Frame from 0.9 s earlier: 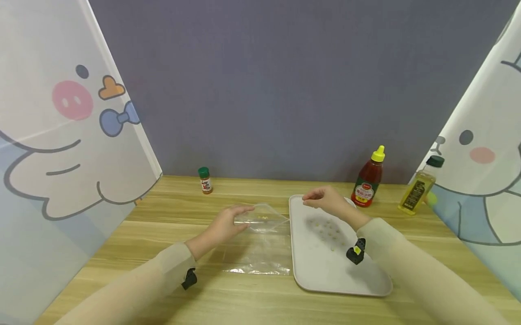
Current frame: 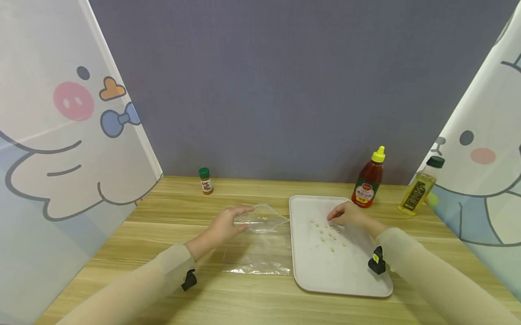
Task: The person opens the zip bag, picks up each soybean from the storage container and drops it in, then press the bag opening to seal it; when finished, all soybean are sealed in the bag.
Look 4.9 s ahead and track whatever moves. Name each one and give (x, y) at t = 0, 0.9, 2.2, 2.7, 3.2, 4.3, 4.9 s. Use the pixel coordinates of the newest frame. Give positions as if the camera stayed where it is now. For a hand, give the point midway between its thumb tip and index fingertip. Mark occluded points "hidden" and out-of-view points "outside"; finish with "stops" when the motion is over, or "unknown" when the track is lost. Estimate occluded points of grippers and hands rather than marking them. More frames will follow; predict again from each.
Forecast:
small yellow soybean: (330, 222) (327, 215) (266, 209) hidden hidden hidden hidden
small yellow soybean: (312, 221) (312, 221) hidden hidden hidden (311, 222) (306, 207)
right hand: (332, 225) (328, 216) (266, 213) (272, 206) (302, 209) (311, 225) (308, 210)

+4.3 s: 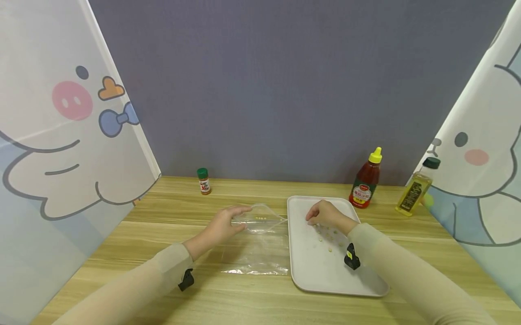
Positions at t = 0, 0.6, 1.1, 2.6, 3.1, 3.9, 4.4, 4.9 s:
small yellow soybean: (309, 222) (304, 207) (286, 200) hidden hidden hidden hidden hidden
small yellow soybean: (314, 226) (314, 226) (314, 226) (314, 226) (314, 226) (313, 224) (308, 210) (291, 204)
right hand: (309, 225) (306, 210) (287, 202) (292, 208) (314, 222) (315, 226) (310, 213) (291, 205)

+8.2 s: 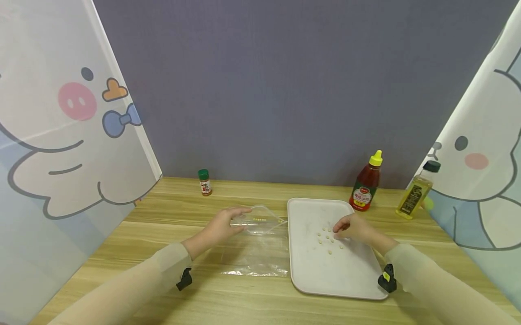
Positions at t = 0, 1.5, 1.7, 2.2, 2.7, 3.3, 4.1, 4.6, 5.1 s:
small yellow soybean: (335, 236) (286, 205) (273, 206) (265, 210) hidden hidden hidden hidden hidden
small yellow soybean: hidden hidden hidden hidden hidden hidden (328, 231) (330, 222) (317, 203)
right hand: (338, 240) (285, 208) (272, 209) (263, 211) (292, 209) (326, 222) (331, 235) (332, 224) (318, 206)

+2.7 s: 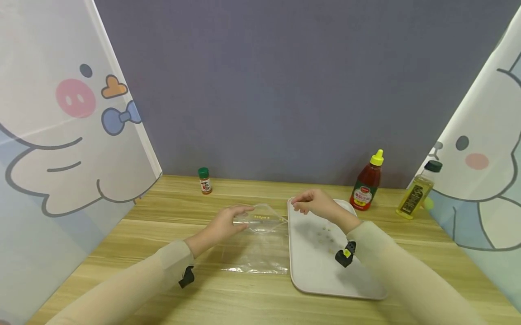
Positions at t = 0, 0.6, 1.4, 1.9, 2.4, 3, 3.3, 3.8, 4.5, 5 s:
small yellow soybean: hidden hidden (329, 230) (330, 222) (318, 203) (283, 202) (266, 207) hidden hidden hidden
right hand: (293, 208) (327, 221) (331, 234) (332, 224) (319, 205) (283, 205) (266, 210) (276, 207) (318, 215) (326, 233)

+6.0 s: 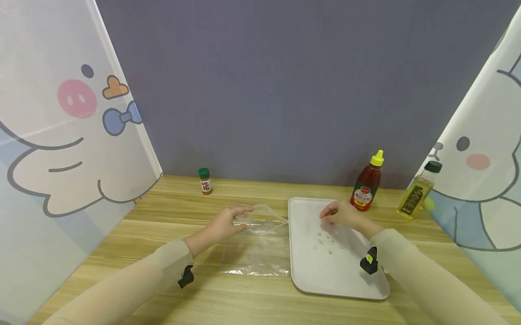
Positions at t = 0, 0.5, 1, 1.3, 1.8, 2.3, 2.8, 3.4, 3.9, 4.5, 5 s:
small yellow soybean: (322, 219) (304, 203) (274, 203) (264, 207) hidden hidden hidden hidden hidden hidden hidden
small yellow soybean: hidden hidden hidden hidden hidden hidden (328, 238) (328, 236) (324, 222) (290, 208) (268, 210)
right hand: (323, 222) (305, 206) (275, 207) (263, 210) (271, 211) (304, 213) (325, 229) (329, 241) (326, 228) (291, 210) (267, 213)

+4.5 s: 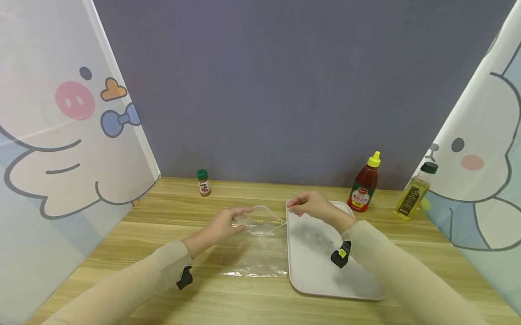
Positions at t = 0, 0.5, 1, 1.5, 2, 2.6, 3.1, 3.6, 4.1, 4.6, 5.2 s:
small yellow soybean: (288, 209) (266, 211) hidden hidden hidden hidden hidden hidden hidden hidden hidden
small yellow soybean: hidden hidden hidden hidden (317, 232) (315, 230) (299, 211) (270, 210) (267, 209) hidden hidden
right hand: (289, 211) (266, 214) (290, 212) (315, 228) (318, 238) (317, 232) (300, 214) (268, 213) (266, 211) (297, 213) (323, 228)

